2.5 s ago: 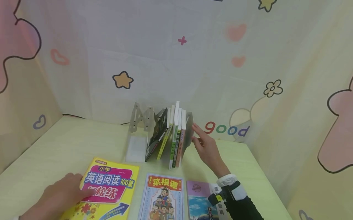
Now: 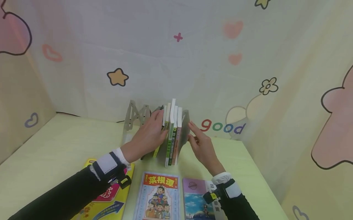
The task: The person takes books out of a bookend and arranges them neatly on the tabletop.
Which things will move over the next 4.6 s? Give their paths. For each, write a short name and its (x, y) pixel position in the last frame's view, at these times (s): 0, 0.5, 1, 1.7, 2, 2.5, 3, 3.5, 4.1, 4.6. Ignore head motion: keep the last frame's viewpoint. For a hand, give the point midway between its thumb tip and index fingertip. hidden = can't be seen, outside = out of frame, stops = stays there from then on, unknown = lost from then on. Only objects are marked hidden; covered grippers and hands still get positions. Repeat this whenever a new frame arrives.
dark Sherlock Holmes book: (156, 130) (155, 132) (154, 131) (155, 131) (154, 131) (149, 132) (136, 132) (135, 151) (143, 172) (146, 183)
left hand: (169, 120) (169, 120) (167, 119) (164, 119) (164, 122) (153, 119) (132, 110) (125, 118) (132, 135) (136, 143)
right hand: (190, 128) (190, 128) (190, 128) (190, 129) (190, 128) (190, 128) (189, 128) (189, 128) (190, 128) (191, 139)

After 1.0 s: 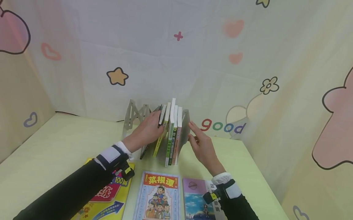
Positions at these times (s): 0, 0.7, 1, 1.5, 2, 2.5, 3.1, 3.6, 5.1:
dark Sherlock Holmes book: (154, 131) (155, 131) (154, 131) (149, 132) (136, 132) (135, 151) (143, 173) (146, 183) (159, 194)
left hand: (167, 119) (164, 119) (164, 122) (153, 119) (132, 110) (125, 118) (132, 135) (136, 143) (151, 154)
right hand: (190, 128) (190, 129) (190, 128) (190, 128) (190, 128) (189, 128) (190, 128) (192, 139) (172, 170)

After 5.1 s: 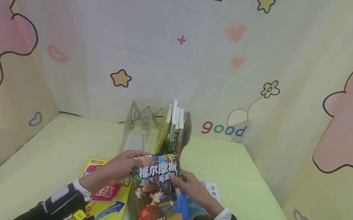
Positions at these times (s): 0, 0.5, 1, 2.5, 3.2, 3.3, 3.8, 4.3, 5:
dark Sherlock Holmes book: (160, 194) (161, 195) (164, 195) (207, 179) (192, 187) (189, 190) (170, 198) (161, 201) (160, 203)
left hand: (152, 154) (154, 156) (153, 155) (135, 111) stops
right hand: (173, 171) (172, 174) (176, 173) (224, 155) (208, 163) (204, 165) (185, 174) (176, 182) (178, 187)

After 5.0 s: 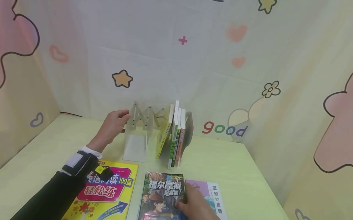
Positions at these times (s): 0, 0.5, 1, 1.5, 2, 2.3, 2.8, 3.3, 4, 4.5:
salmon-orange storybook: (181, 140) (181, 140) (181, 140) (181, 140) (181, 140) (181, 140) (180, 138) (181, 139) (185, 140) (188, 146)
right hand: (180, 187) (179, 194) (178, 195) (188, 171) (195, 135) (189, 124) (181, 124) (182, 127) (189, 138) (198, 152)

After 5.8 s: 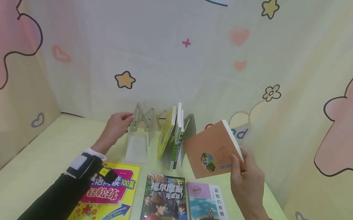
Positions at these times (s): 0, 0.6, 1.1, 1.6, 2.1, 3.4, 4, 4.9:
salmon-orange storybook: (213, 151) (211, 158) (197, 166) (183, 174) (177, 171) (171, 163) (159, 169) (167, 184)
left hand: (139, 116) (139, 116) (143, 121) (173, 161) (183, 176) (169, 164) (153, 153) (161, 168)
right hand: (232, 149) (233, 153) (219, 155) (204, 158) (198, 157) (186, 154) (188, 157) (184, 162)

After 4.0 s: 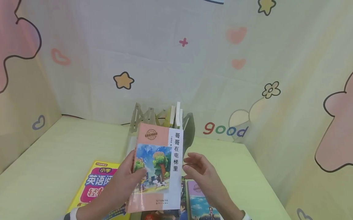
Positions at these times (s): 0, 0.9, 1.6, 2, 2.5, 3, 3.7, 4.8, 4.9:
salmon-orange storybook: (157, 168) (166, 183) (173, 187) (177, 186) (188, 184) (201, 179) (224, 171) (236, 176) (233, 179)
left hand: (152, 152) (160, 167) (167, 171) (168, 171) (150, 146) (136, 121) (138, 115) stops
right hand: (187, 156) (183, 161) (185, 168) (189, 167) (200, 162) (212, 157) (235, 151) (243, 157) (240, 159)

